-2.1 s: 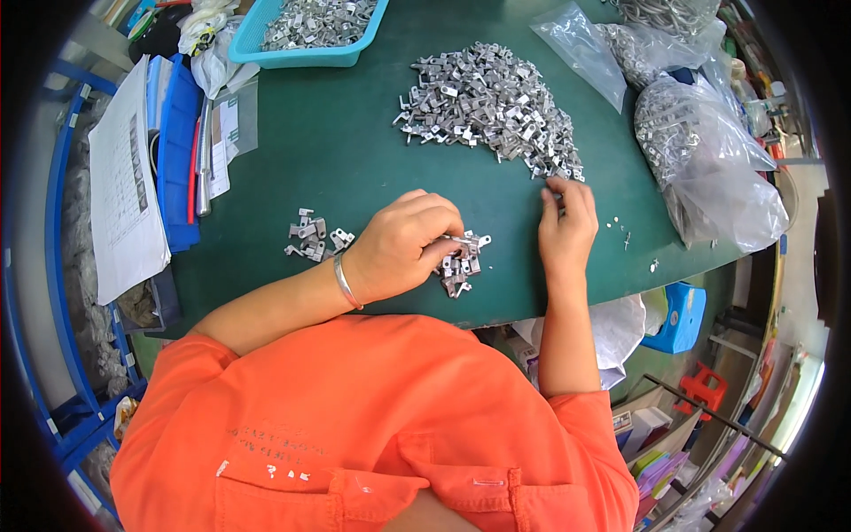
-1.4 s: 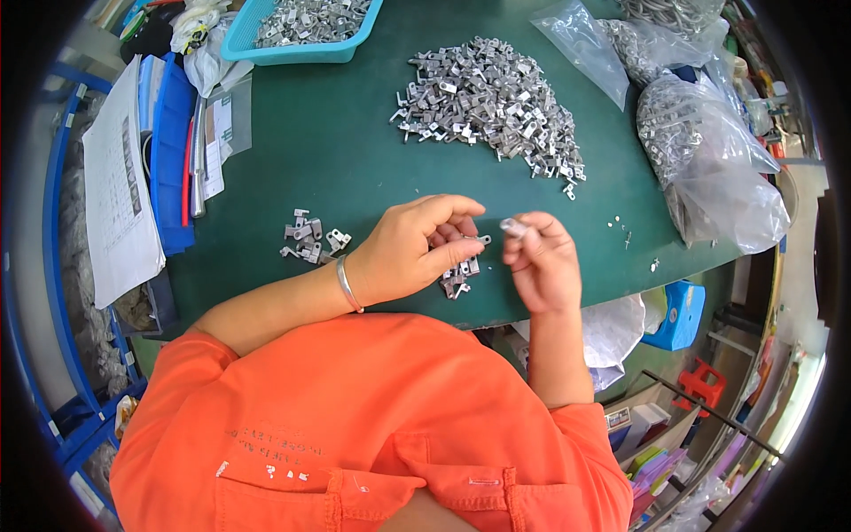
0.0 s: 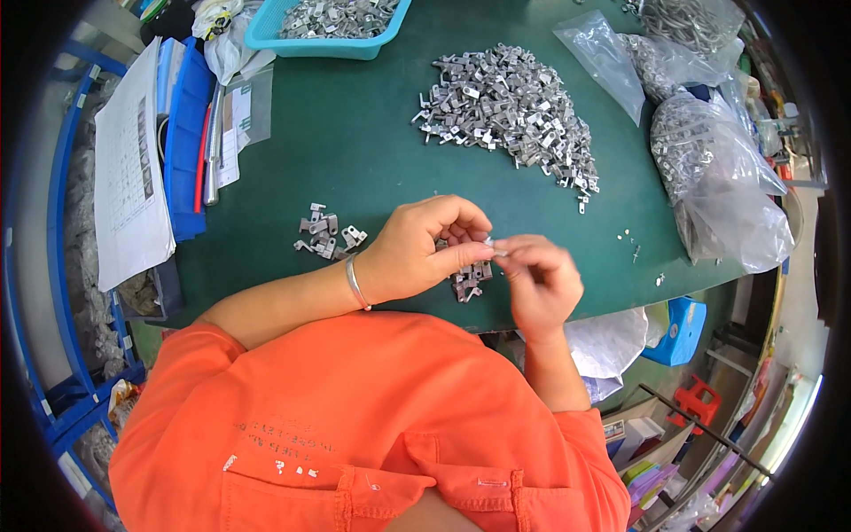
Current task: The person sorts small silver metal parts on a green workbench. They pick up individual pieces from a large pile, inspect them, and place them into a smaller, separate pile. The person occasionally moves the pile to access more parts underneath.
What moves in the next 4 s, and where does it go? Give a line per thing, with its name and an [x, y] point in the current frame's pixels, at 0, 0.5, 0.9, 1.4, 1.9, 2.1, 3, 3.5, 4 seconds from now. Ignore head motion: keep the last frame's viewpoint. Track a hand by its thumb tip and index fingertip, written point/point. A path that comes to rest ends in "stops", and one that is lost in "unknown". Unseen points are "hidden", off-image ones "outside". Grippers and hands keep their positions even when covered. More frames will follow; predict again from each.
small silver metal bracket: hidden [560, 187] [502, 238] hidden hidden hidden hidden hidden hidden
small silver metal bracket: [582, 203] [582, 203] [582, 203] [582, 203] [549, 200] [535, 202] [329, 223] hidden hidden
small silver metal bracket: hidden hidden hidden hidden hidden hidden [519, 206] [479, 235] [468, 232]
left hand: [479, 259]/[482, 233] [459, 250]/[466, 246] [489, 242]/[497, 223] [458, 249]/[471, 240] [458, 238]/[466, 231] [471, 236]/[484, 215] [317, 209]/[326, 205] [442, 235]/[452, 218] [457, 234]/[458, 224]
right hand: [504, 255]/[513, 252] [564, 188]/[566, 186] [510, 241]/[517, 238] [543, 221]/[551, 218] [545, 206]/[559, 202] [536, 207]/[547, 201] [524, 212]/[520, 207] [492, 245]/[486, 236] [562, 209]/[565, 199]

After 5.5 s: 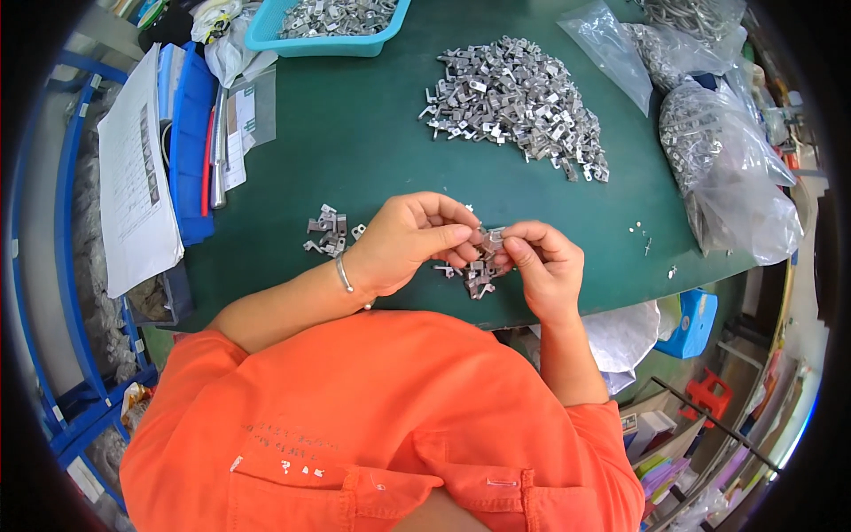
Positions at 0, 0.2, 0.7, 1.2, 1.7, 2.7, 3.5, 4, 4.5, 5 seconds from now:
small silver metal bracket: hidden hidden [539, 198] [495, 233] hidden hidden hidden hidden hidden hidden
small silver metal bracket: hidden hidden [556, 176] [556, 176] [552, 177] [355, 200] hidden hidden hidden hidden
small silver metal bracket: hidden hidden hidden hidden hidden hidden [484, 225] [335, 206] hidden hidden
small silver metal bracket: hidden hidden hidden hidden hidden hidden hidden [528, 147] [498, 218] [475, 212]
left hand: [464, 224]/[473, 223] [456, 221]/[461, 218] [466, 225]/[476, 215] [476, 234]/[482, 231] [326, 212]/[330, 205] [346, 203]/[350, 198] [468, 236]/[474, 215] [331, 225]/[332, 218] [480, 233]/[485, 209] [455, 210]/[468, 207]
right hand: [506, 239]/[505, 235] [520, 229]/[520, 225] [542, 208]/[555, 197] [496, 246]/[505, 223] [557, 178]/[563, 167] [553, 171]/[563, 167] [501, 236]/[513, 242] [534, 153]/[537, 146] [508, 223]/[519, 220] [537, 153]/[549, 148]

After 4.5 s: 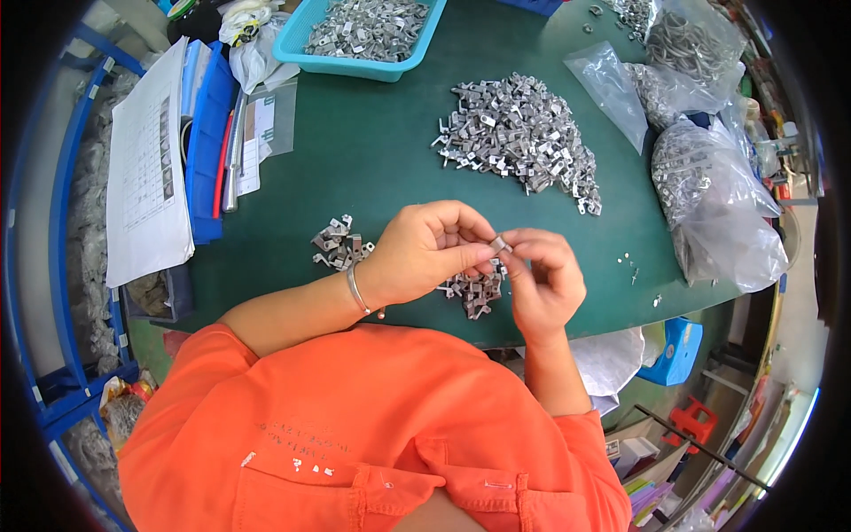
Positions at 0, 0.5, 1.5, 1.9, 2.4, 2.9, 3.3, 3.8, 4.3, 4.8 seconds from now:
small silver metal bracket: [500, 245] [477, 238] hidden hidden hidden hidden hidden hidden hidden hidden
small silver metal bracket: hidden hidden hidden [536, 194] [508, 248] hidden hidden hidden hidden hidden
small silver metal bracket: hidden hidden hidden hidden hidden [550, 202] [507, 247] hidden hidden hidden
small silver metal bracket: hidden hidden hidden hidden hidden hidden hidden hidden [535, 220] [485, 254]
left hand: [483, 257]/[488, 236] [458, 235]/[470, 233] [470, 239]/[473, 231] [459, 253]/[469, 248] [491, 251]/[502, 239] [475, 252]/[486, 246] [491, 250]/[497, 236] [339, 226]/[345, 218] [448, 223]/[454, 208] [480, 262]/[487, 246]
right hand: [508, 250]/[519, 247] [536, 186]/[548, 182] [513, 238]/[513, 230] [537, 201]/[540, 194] [516, 256]/[516, 252] [554, 205]/[553, 204] [517, 249]/[513, 243] [560, 172]/[566, 167] [548, 219]/[543, 214] [498, 267]/[497, 263]

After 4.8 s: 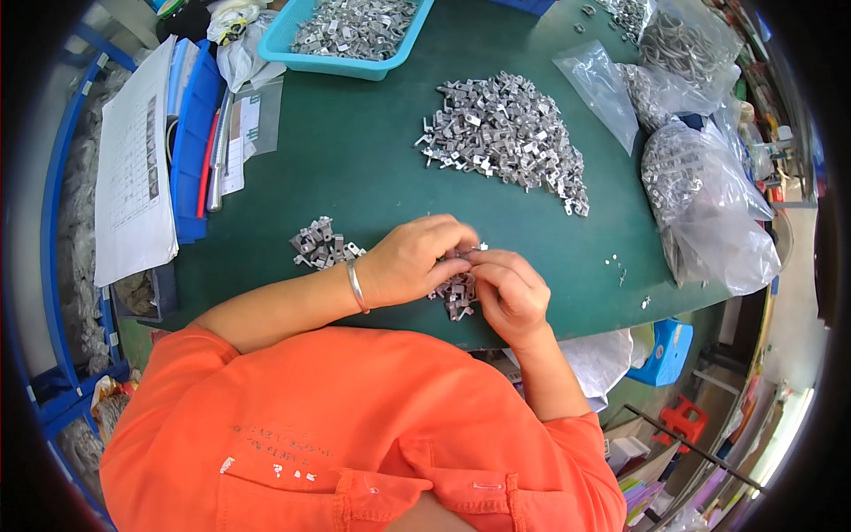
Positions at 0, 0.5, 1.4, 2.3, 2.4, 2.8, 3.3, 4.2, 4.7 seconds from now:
small silver metal bracket: hidden hidden hidden [505, 196] [499, 212] [412, 213] hidden hidden hidden
small silver metal bracket: hidden hidden hidden hidden hidden hidden [482, 231] [323, 223] hidden
left hand: [462, 262]/[469, 246] [451, 247]/[459, 241] [448, 242]/[459, 238] [458, 251]/[463, 235] [467, 244]/[470, 232] [397, 215]/[399, 210] [351, 221]/[351, 217] [318, 223]/[321, 209] [460, 258]/[466, 253]
right hand: [480, 267]/[479, 263] [543, 172]/[535, 173] [529, 185]/[523, 182] [507, 204]/[517, 196] [499, 223]/[512, 215] [519, 198]/[523, 184] [496, 220]/[485, 217] [522, 221]/[525, 208] [514, 220]/[517, 217]

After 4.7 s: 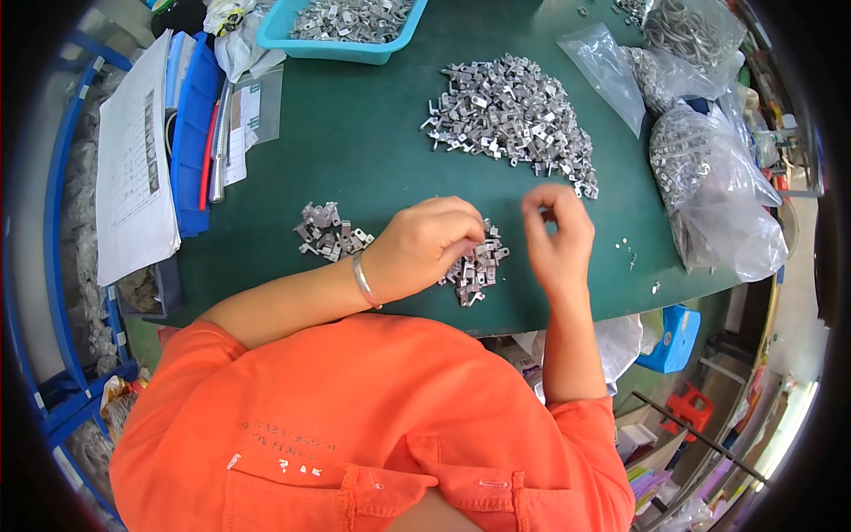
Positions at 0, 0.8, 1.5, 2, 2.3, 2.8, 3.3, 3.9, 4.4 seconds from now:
small silver metal bracket: hidden hidden [502, 173] [489, 222] [482, 220] [479, 217] [475, 215] [336, 206] [370, 189]
small silver metal bracket: hidden hidden hidden hidden hidden hidden hidden [498, 166] [476, 235]
left hand: [471, 243]/[478, 238] [483, 224]/[489, 215] [464, 226]/[471, 213] [472, 207]/[479, 213] [464, 205]/[473, 213] [463, 250]/[473, 248] [469, 220]/[471, 203] [324, 208]/[327, 198] [464, 244]/[465, 224]
right hand: [526, 205]/[529, 201] [508, 224]/[506, 218] [507, 178]/[507, 164] [507, 212]/[498, 212] [505, 222]/[496, 214] [503, 221]/[504, 216] [489, 225]/[489, 218] [494, 175]/[508, 164] [475, 246]/[488, 214]

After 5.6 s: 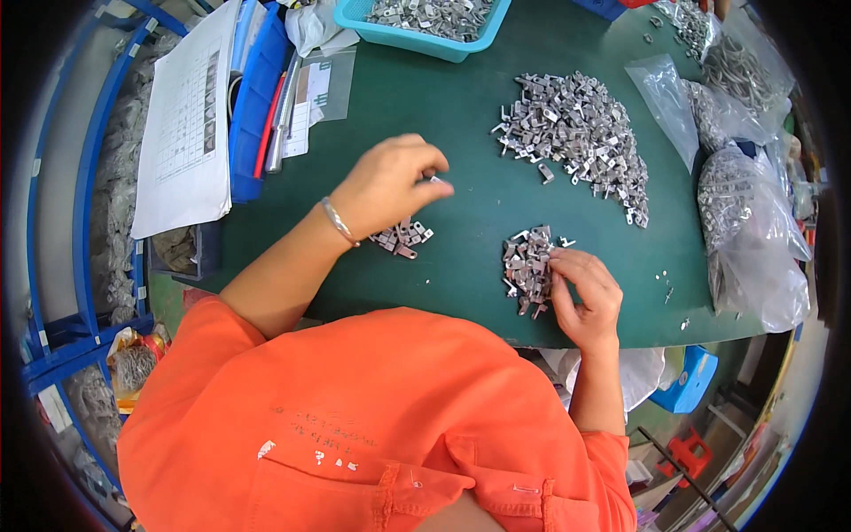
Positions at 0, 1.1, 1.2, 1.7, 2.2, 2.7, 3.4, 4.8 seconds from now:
small silver metal bracket: [431, 177] [467, 42] [456, 22] hidden hidden hidden hidden hidden
small silver metal bracket: hidden hidden hidden [538, 195] [531, 221] [535, 234] [472, 49] hidden
left hand: [440, 183]/[439, 171] [464, 84]/[468, 76] [445, 55]/[452, 46] [507, 198]/[513, 173] [520, 224]/[526, 210] [518, 226]/[524, 226] [459, 64]/[476, 69] [515, 255]/[523, 247]
right hand: [560, 271]/[559, 263] [554, 189]/[550, 173] [555, 178]/[548, 162] [543, 198]/[549, 185] [542, 230]/[542, 216] [570, 216]/[560, 203] [567, 210]/[559, 206] [540, 191]/[533, 176]

